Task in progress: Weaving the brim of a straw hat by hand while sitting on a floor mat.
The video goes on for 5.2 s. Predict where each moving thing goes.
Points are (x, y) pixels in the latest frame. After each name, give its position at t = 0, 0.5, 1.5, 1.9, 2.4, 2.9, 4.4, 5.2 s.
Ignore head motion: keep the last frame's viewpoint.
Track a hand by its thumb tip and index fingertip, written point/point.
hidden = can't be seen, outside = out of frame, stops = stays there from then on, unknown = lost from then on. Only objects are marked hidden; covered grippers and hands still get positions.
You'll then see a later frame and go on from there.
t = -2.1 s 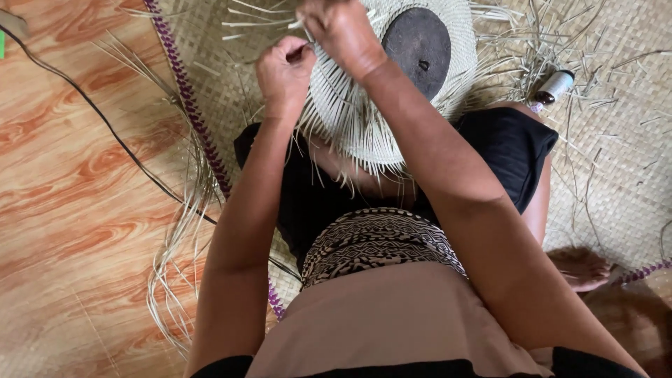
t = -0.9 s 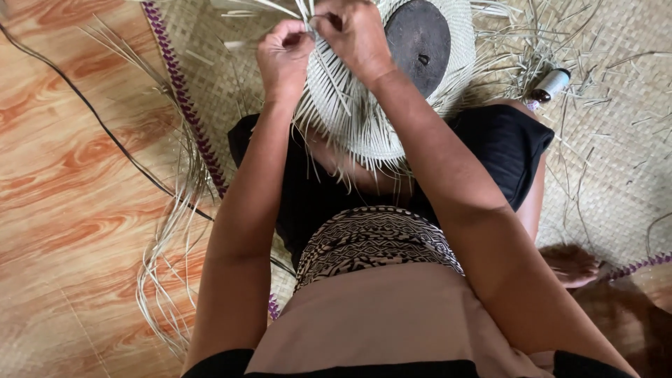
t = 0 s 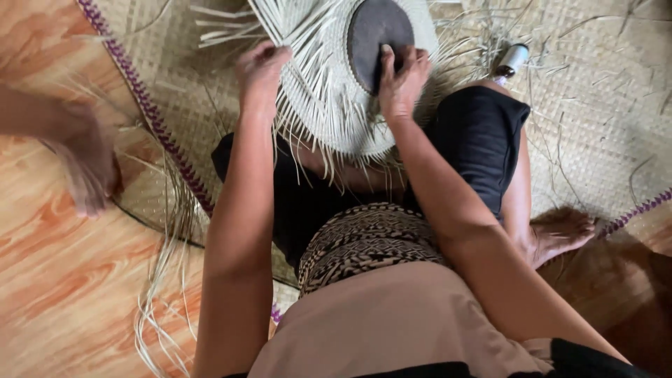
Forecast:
straw hat with dark round form: (357, 58) (382, 32) (363, 23) (353, 44) (341, 46) (334, 61) (315, 54) (323, 51)
left hand: (288, 52)/(284, 45) (324, 40)/(315, 31) (321, 105)/(306, 94) (295, 106)/(286, 93) (289, 102)/(276, 89) (265, 171)/(274, 179) (259, 95)/(243, 89) (246, 99)/(251, 100)
right hand: (385, 49)/(397, 50) (410, 21)/(411, 31) (387, 22)/(392, 38) (380, 32)/(386, 32) (333, 92)/(331, 84) (297, 117)/(304, 113) (257, 82)/(247, 85) (269, 113)/(272, 104)

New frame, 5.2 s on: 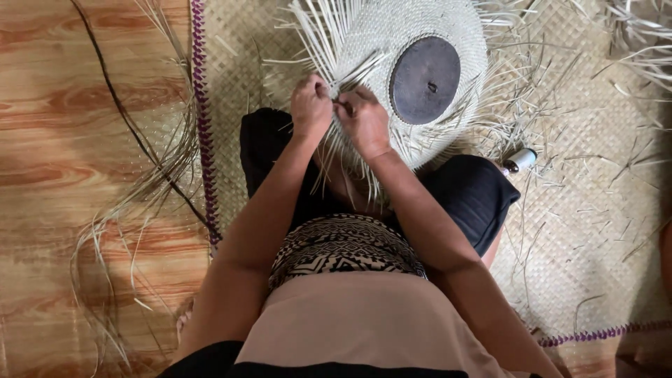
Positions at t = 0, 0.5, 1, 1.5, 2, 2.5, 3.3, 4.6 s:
left hand: (320, 86)/(323, 89) (331, 95)/(331, 95) (335, 98)/(334, 91) (333, 95)/(329, 88) (335, 94)/(335, 95) (332, 96)/(333, 107) (336, 100)/(338, 93) (338, 95)/(336, 89)
right hand: (334, 107)/(341, 101) (346, 93)/(348, 90) (360, 77)/(355, 79) (349, 91)/(343, 74) (337, 91)/(339, 92) (345, 103)/(346, 106) (343, 92)/(341, 89) (341, 89)/(343, 86)

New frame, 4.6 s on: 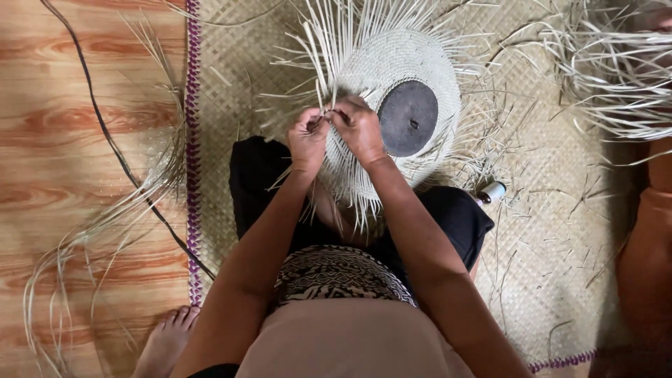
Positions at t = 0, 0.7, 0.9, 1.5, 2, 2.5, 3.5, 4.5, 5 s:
right hand: (329, 114)/(331, 111) (331, 121)/(327, 113) (329, 116)/(326, 107) (326, 132)/(325, 122) (327, 127)/(329, 123) (341, 110)/(341, 107) (326, 113)/(327, 115) (330, 109)/(330, 110) (332, 103)/(330, 103)

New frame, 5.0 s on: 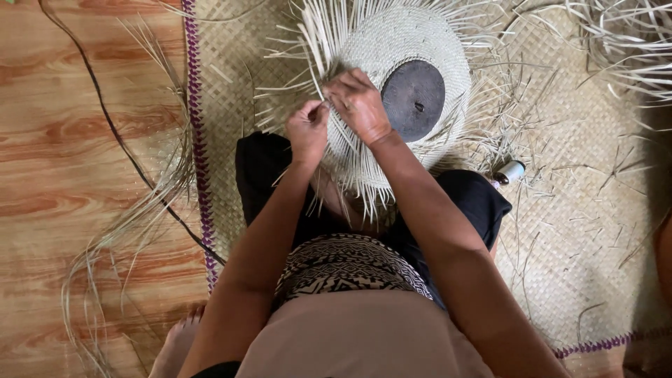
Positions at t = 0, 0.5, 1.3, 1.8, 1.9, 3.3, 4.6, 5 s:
left hand: (325, 107)/(329, 108) (324, 107)/(322, 102) (328, 105)/(320, 99) (328, 98)/(322, 91) (328, 100)/(321, 93) (329, 100)/(327, 101) (320, 109)/(318, 109) (323, 110)/(322, 106)
right hand: (329, 93)/(327, 93) (327, 97)/(325, 91) (338, 103)/(330, 97) (339, 87)/(332, 87) (334, 93)/(327, 89) (329, 102)/(326, 109) (332, 111)/(332, 113) (344, 91)/(340, 92)

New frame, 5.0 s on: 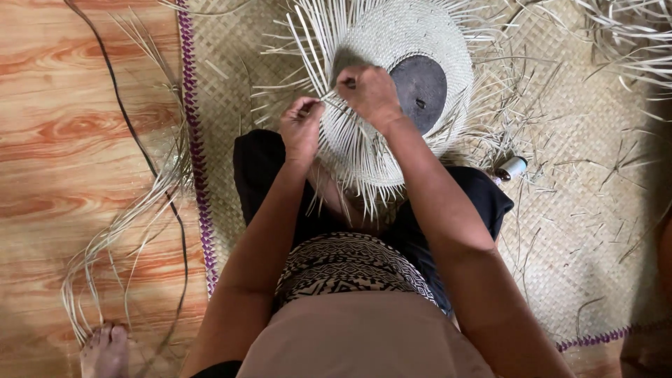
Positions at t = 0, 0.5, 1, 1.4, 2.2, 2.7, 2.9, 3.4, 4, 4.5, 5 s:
left hand: (322, 106)/(321, 103) (322, 104)/(318, 95) (320, 102)/(318, 98) (323, 102)/(323, 92) (324, 101)/(323, 92) (327, 100)/(325, 90) (329, 99)/(327, 95) (329, 100)/(321, 93) (326, 92)/(323, 84) (309, 94)/(317, 96) (323, 101)/(320, 99)
right hand: (344, 87)/(339, 88) (338, 104)/(331, 88) (328, 99)/(332, 104) (336, 89)/(326, 85) (341, 102)/(327, 93) (332, 84)/(330, 79) (338, 97)/(335, 98) (337, 96)/(329, 88) (319, 101)/(319, 103) (328, 112)/(331, 112) (341, 91)/(333, 94)

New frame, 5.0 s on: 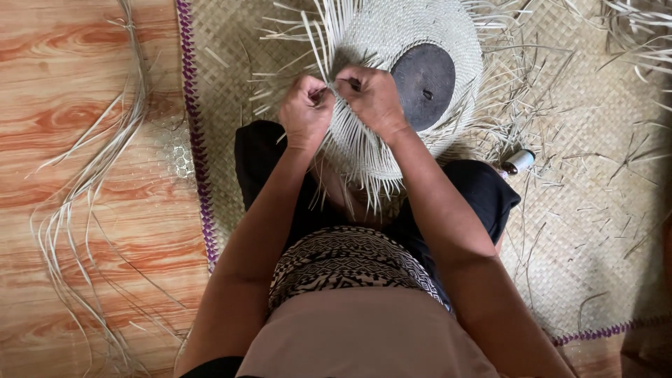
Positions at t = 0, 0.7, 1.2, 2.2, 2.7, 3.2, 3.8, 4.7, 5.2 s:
left hand: (325, 94)/(321, 91) (326, 89)/(326, 85) (322, 87)/(323, 82) (329, 85)/(327, 79) (332, 87)/(332, 84) (331, 81)/(333, 82) (336, 85)/(328, 74) (316, 79)/(317, 83) (327, 89)/(326, 85)
right hand: (343, 83)/(335, 86) (341, 86)/(333, 73) (337, 93)/(331, 90) (344, 100)/(332, 93) (325, 43)/(322, 45) (349, 97)/(335, 89) (337, 74)/(332, 65) (336, 97)/(335, 99) (350, 74)/(342, 75)

